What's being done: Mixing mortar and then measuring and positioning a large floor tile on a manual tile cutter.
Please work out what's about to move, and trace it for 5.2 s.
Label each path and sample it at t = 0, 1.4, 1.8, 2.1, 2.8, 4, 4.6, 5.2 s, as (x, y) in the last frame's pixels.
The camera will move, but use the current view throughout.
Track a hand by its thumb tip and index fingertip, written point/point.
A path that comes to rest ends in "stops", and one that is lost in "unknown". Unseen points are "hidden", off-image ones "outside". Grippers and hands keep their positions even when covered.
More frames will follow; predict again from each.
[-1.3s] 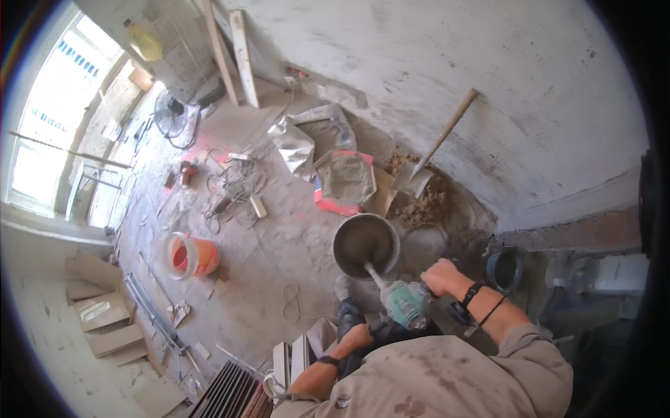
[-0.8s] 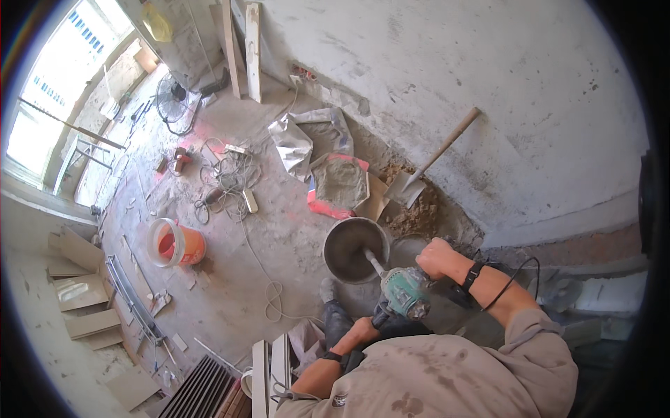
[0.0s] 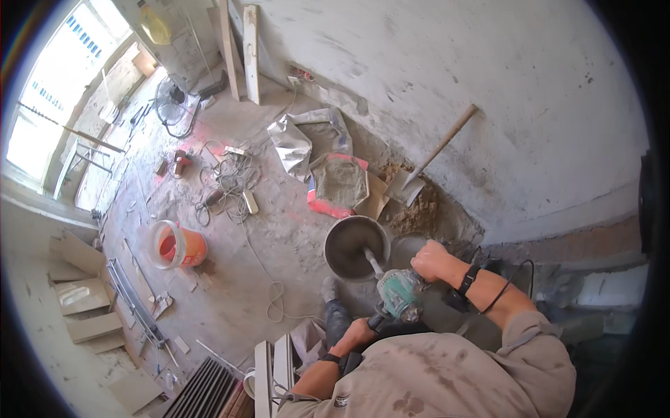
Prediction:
green electric mortar mixer: (399, 293) (404, 295) (412, 302) (415, 306) (465, 324) (522, 318) (538, 260) (523, 214)
left hand: (380, 329)/(375, 325) (371, 330)/(365, 324) (355, 335)/(353, 324) (341, 326)/(343, 317) (360, 315)/(361, 307) (442, 300)/(442, 295) (467, 251)/(470, 246) (443, 217)/(441, 207)
right hand: (429, 269)/(427, 267) (434, 279)/(433, 276) (436, 295)/(434, 291) (432, 305)/(431, 299) (441, 332)/(441, 318) (467, 343)/(467, 325) (504, 301)/(504, 291) (523, 240)/(522, 236)

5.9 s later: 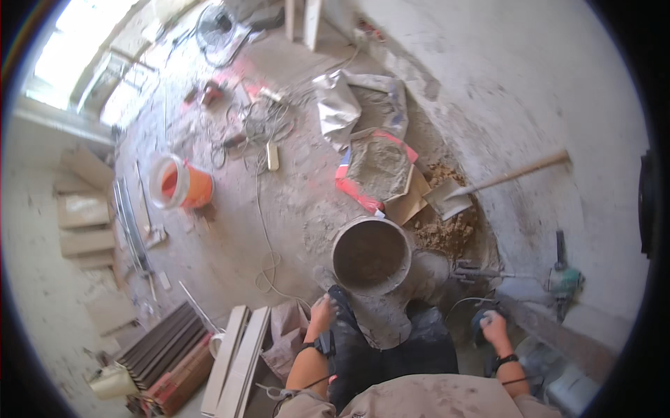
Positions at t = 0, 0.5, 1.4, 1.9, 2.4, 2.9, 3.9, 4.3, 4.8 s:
white mortar bucket: (371, 256) (379, 260) (363, 252) (264, 300) (186, 313) (120, 283) (78, 192) (84, 157) (106, 89)
left hand: (327, 293)/(330, 294) (344, 278)/(353, 284) (378, 263)/(376, 267) (279, 300)/(278, 305) (226, 338)/(227, 340) (158, 312)/(159, 309) (94, 220)/(95, 218) (93, 178)/(95, 177) (111, 109)/(111, 110)
right hand: (486, 318)/(487, 313) (449, 297)/(451, 294) (366, 299)/(368, 297) (307, 326)/(317, 322) (232, 324)/(235, 316) (147, 286)/(153, 286) (97, 213)/(100, 213) (102, 178)/(105, 177) (105, 114)/(111, 117)

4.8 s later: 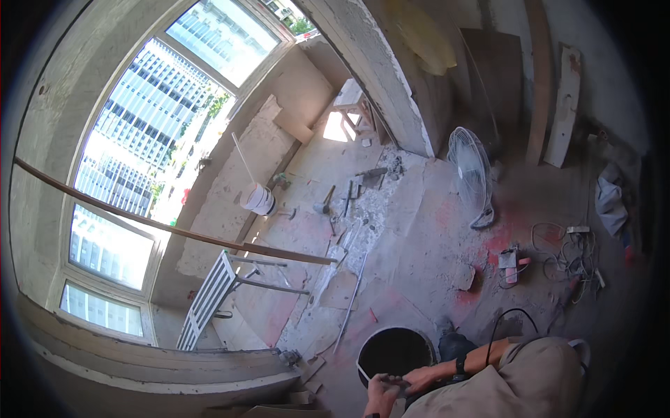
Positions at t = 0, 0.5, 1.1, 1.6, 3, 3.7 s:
white mortar bucket: (397, 358) (393, 254) (396, 232) (389, 210) hidden hidden
left hand: (385, 373)/(386, 374) (386, 267)/(386, 269) (393, 240)/(393, 242) (389, 206)/(389, 207) (479, 317)/(478, 311) (492, 374)/(492, 374)
right hand: (403, 392)/(405, 386) (393, 288)/(400, 283) (407, 253)/(415, 254) (402, 222)/(411, 222) (338, 259)/(342, 257) (329, 371)/(333, 366)

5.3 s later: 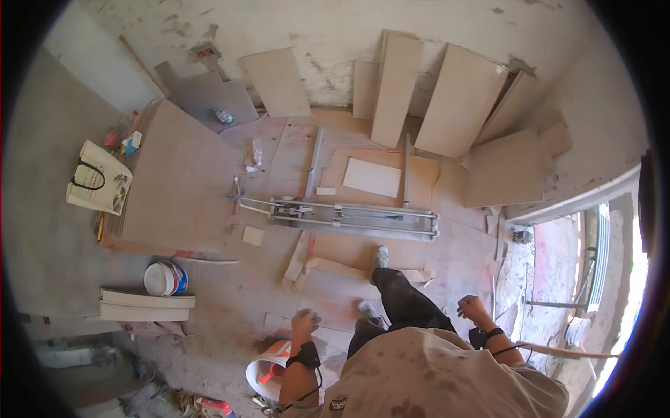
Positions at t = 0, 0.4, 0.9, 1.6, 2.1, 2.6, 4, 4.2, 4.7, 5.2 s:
left hand: (309, 310)/(309, 307) (296, 309)/(298, 309) (313, 244)/(313, 245) (306, 225)/(302, 223) (308, 225)/(303, 225) (290, 258)/(287, 257) (320, 349)/(320, 349) (327, 332)/(327, 332) (308, 264)/(303, 262) (320, 263)/(309, 257)
right hand: (461, 300)/(458, 304) (437, 241)/(436, 247) (449, 334)/(451, 337) (436, 257)/(435, 260) (439, 298)/(437, 303) (457, 335)/(457, 339) (499, 263)/(499, 261) (497, 224)/(494, 222) (426, 135)/(424, 134) (365, 197)/(363, 197)

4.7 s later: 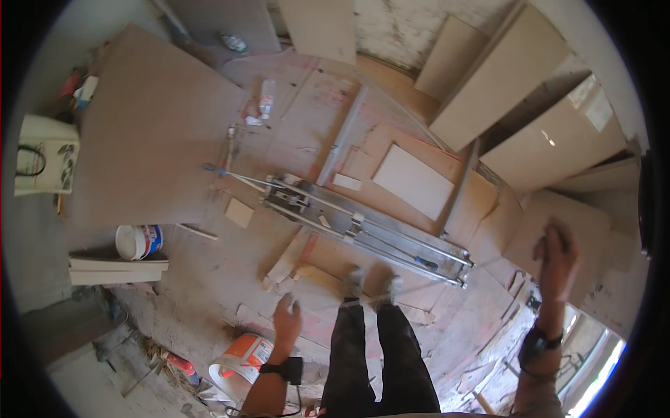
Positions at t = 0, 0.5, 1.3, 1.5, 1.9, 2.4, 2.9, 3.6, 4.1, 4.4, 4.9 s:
measuring tape: hidden (288, 326) (278, 279) (295, 269) (307, 253) (324, 202) (325, 203) stops
small narrow tile offcut: (325, 222) (325, 222) (325, 222) (327, 220) (330, 257) hidden hidden hidden hidden hidden hidden
left hand: (297, 302)/(291, 294) (310, 340)/(296, 329) (274, 304)/(278, 303) (285, 295)/(289, 294) (291, 279)/(294, 279) (311, 230)/(312, 229) (314, 225)/(312, 224) (309, 233)/(311, 229) stops
right hand: (548, 231)/(544, 224) (409, 263)/(405, 258) (327, 254)/(327, 243) (330, 246)/(331, 233) (342, 272)/(344, 265) (349, 175)/(354, 178) (335, 172)/(339, 176) (338, 165)/(340, 170) stops

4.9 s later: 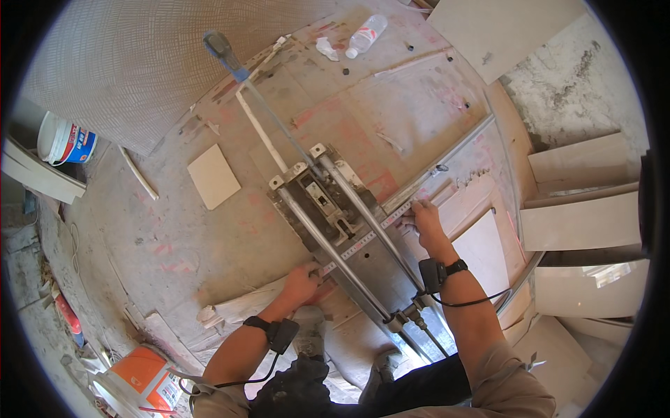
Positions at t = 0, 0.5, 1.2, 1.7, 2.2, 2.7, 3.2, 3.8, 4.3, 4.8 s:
right hand: (414, 199)/(405, 202) (413, 199)/(403, 203) (413, 199)/(403, 202) (411, 198)/(403, 203) (410, 197)/(402, 202) (407, 194)/(401, 201) (407, 194)/(401, 201) (406, 194)/(401, 202) (445, 174)/(452, 166) (426, 183)/(425, 170)

